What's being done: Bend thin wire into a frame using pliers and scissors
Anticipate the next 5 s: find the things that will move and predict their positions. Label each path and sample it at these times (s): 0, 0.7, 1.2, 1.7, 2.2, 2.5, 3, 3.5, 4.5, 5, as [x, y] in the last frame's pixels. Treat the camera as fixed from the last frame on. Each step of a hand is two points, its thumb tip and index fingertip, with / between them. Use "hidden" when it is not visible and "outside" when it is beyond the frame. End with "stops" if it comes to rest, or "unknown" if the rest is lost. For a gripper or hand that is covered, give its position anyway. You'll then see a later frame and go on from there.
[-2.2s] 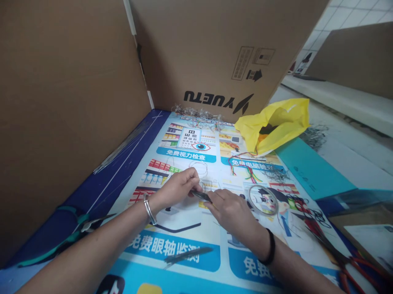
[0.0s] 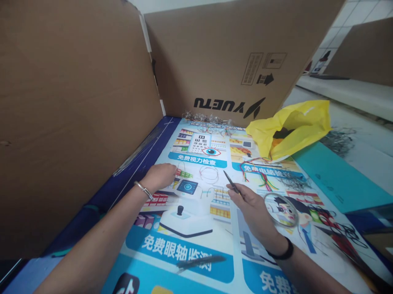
yellow-handled needle-nose pliers: [234, 187] [234, 186] [229, 193] [231, 192] [225, 196] stops
small thin wire frame: [177, 174] [208, 180] [221, 199] [211, 184] [208, 187] [208, 188] [207, 188] [208, 188] [209, 183] [209, 184]
left hand: [173, 174]/[173, 177] [204, 180]/[205, 179] [220, 197]/[218, 201] [210, 177]/[206, 184] stops
right hand: [230, 191]/[227, 187] [230, 192]/[226, 188] [225, 200]/[225, 203] [229, 198]/[230, 190] [236, 199]/[227, 191] [236, 199]/[228, 191] [237, 200]/[227, 191] [236, 199]/[226, 191] [228, 199]/[227, 192] [227, 201]/[226, 196]

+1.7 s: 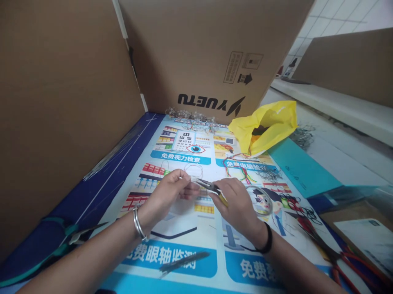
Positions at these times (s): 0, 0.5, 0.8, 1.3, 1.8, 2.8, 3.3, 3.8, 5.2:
yellow-handled needle-nose pliers: [214, 189] [208, 192] [208, 193] [208, 193] [208, 193] [209, 190] [210, 192] [204, 195] [203, 197]
small thin wire frame: [194, 182] [191, 186] [191, 186] [191, 186] [191, 186] [192, 181] [192, 182] [190, 187] [191, 192]
left hand: [193, 175]/[189, 182] [189, 174]/[186, 180] [189, 176]/[187, 181] [190, 177]/[188, 181] [190, 177]/[188, 181] [190, 173]/[187, 179] [191, 175]/[188, 180] [192, 178]/[187, 182] [198, 182]/[192, 186]
right hand: [213, 194]/[213, 187] [219, 194]/[211, 188] [219, 195]/[211, 188] [219, 195]/[210, 188] [219, 195]/[210, 188] [211, 196]/[210, 189] [210, 198]/[210, 192] [215, 197]/[207, 188] [215, 198]/[205, 192]

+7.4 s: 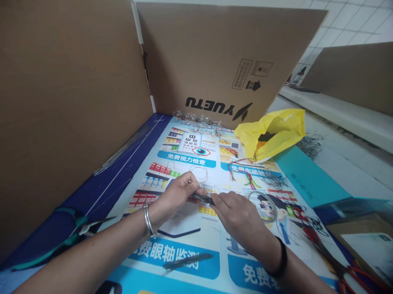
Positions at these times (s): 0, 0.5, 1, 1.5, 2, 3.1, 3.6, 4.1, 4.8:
yellow-handled needle-nose pliers: [209, 201] [210, 203] [209, 204] [205, 207] [204, 207] [214, 193] [212, 195] [211, 196] [209, 197]
small thin wire frame: [195, 189] [197, 190] [195, 189] [178, 168] hidden hidden hidden hidden hidden
left hand: [202, 182]/[197, 188] [202, 184]/[198, 188] [200, 183]/[197, 187] [175, 169]/[174, 171] [160, 169]/[158, 172] [168, 169]/[167, 173] [170, 177]/[169, 181] [168, 176]/[166, 179] [165, 182]/[164, 185]
right hand: [216, 205]/[212, 196] [212, 209]/[212, 204] [210, 209]/[207, 202] [204, 212]/[202, 203] [205, 212]/[202, 204] [209, 198]/[207, 196] [208, 201]/[206, 197] [208, 202]/[206, 198] [206, 204]/[205, 201]

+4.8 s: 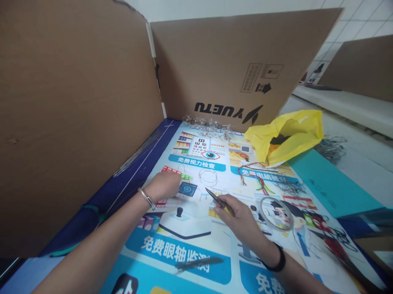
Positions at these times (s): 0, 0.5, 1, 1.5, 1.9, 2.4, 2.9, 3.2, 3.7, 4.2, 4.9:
yellow-handled needle-nose pliers: [219, 201] [218, 203] [219, 201] [225, 193] [224, 194] [221, 198] [222, 195] stops
small thin wire frame: hidden [182, 177] [189, 177] [214, 200] stops
left hand: [176, 185]/[175, 188] [178, 182]/[178, 184] [184, 180]/[186, 184] [210, 199]/[211, 201] [213, 201]/[215, 204] [209, 200]/[208, 206] [209, 198]/[209, 201] [209, 198]/[208, 203] [210, 200]/[208, 207] [214, 196]/[214, 200] [217, 198]/[215, 201]
right hand: [216, 207]/[215, 205] [216, 210]/[214, 205] [217, 207]/[215, 203] [218, 200]/[217, 202] [218, 201]/[218, 205] [219, 203]/[217, 208] [219, 202]/[217, 203] stops

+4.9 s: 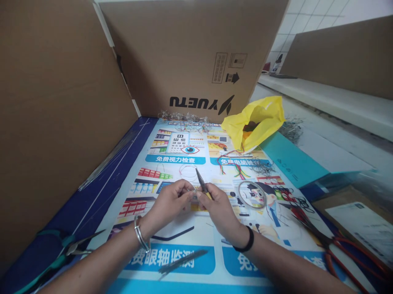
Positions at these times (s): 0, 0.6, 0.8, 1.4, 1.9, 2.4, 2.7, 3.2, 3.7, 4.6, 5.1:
yellow-handled needle-nose pliers: [203, 186] [202, 188] [202, 188] [204, 187] [203, 187] [206, 190] [203, 195] stops
small thin wire frame: [195, 196] [194, 196] [194, 196] [195, 196] [195, 193] [183, 186] [184, 188] stops
left hand: [195, 193]/[194, 196] [188, 193]/[191, 198] [189, 193]/[191, 198] [191, 194]/[192, 199] [192, 191]/[193, 197] [181, 176]/[179, 183] [182, 177]/[178, 184] [183, 179]/[179, 184] [183, 180]/[180, 184] stops
right hand: [198, 193]/[199, 195] [197, 193]/[198, 197] [197, 193]/[197, 197] [198, 192]/[198, 196] [199, 192]/[199, 196] [211, 193]/[209, 189] [213, 195]/[207, 190] stops

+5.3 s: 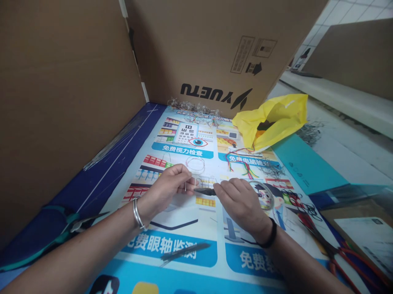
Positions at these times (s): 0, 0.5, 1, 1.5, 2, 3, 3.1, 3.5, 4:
small thin wire frame: [191, 184] [195, 179] [196, 180] [193, 180] [193, 186] [194, 186] [194, 186] [194, 187] [185, 167]
left hand: [195, 173]/[189, 180] [194, 172]/[192, 177] [194, 175]/[193, 179] [193, 171]/[188, 177] [197, 177]/[192, 182] [197, 178]/[192, 182] [196, 177]/[193, 183] [198, 181]/[196, 187] [181, 166]/[182, 171]
right hand: [218, 193]/[214, 187] [216, 193]/[215, 193] [212, 195]/[213, 191] [217, 191]/[215, 185] [217, 196]/[210, 189] [215, 196]/[209, 190] [215, 196]/[210, 190] [212, 199]/[213, 198] [206, 199]/[206, 192]

